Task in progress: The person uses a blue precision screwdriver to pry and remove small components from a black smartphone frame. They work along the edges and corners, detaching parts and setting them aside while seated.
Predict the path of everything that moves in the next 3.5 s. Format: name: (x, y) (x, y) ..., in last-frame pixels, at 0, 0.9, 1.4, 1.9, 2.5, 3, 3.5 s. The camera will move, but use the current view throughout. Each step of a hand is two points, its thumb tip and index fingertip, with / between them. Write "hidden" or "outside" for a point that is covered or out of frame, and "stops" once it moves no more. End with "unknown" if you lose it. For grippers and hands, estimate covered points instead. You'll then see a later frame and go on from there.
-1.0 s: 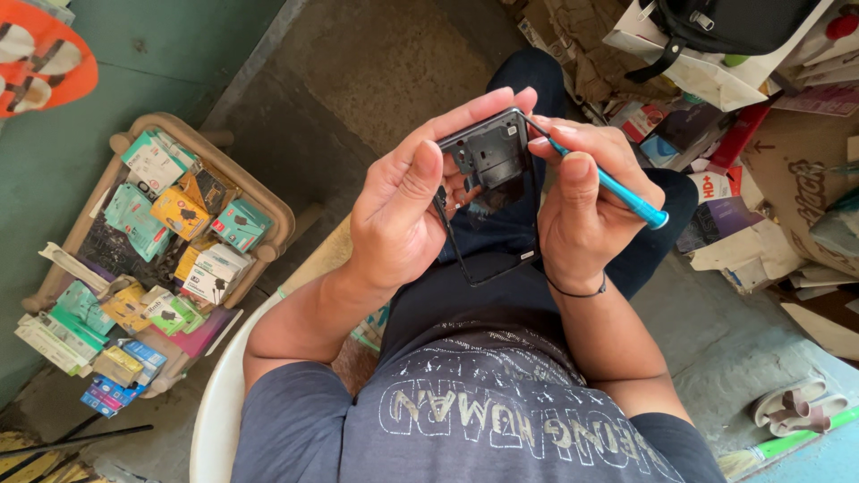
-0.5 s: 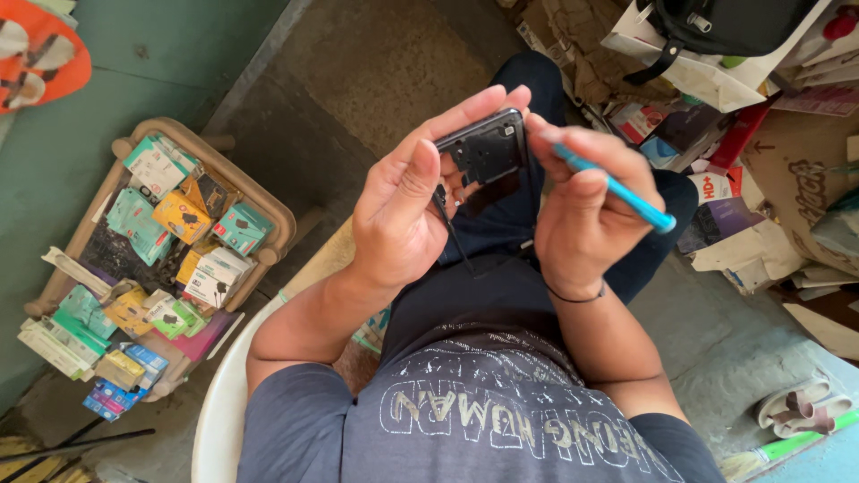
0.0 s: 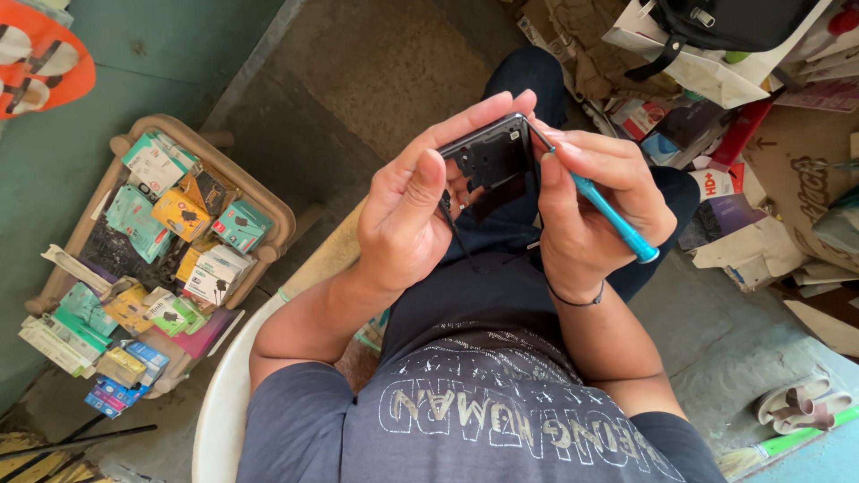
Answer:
blue precision screwdriver: (591, 192) (589, 191) (587, 189) (572, 193) (579, 188) (562, 196) (613, 148)
right hand: (549, 154)/(566, 147) (546, 158)/(559, 149) (543, 157)/(552, 150) (524, 164)/(534, 151) (531, 160)/(543, 149) (511, 170)/(523, 156) (572, 141)/(567, 133)

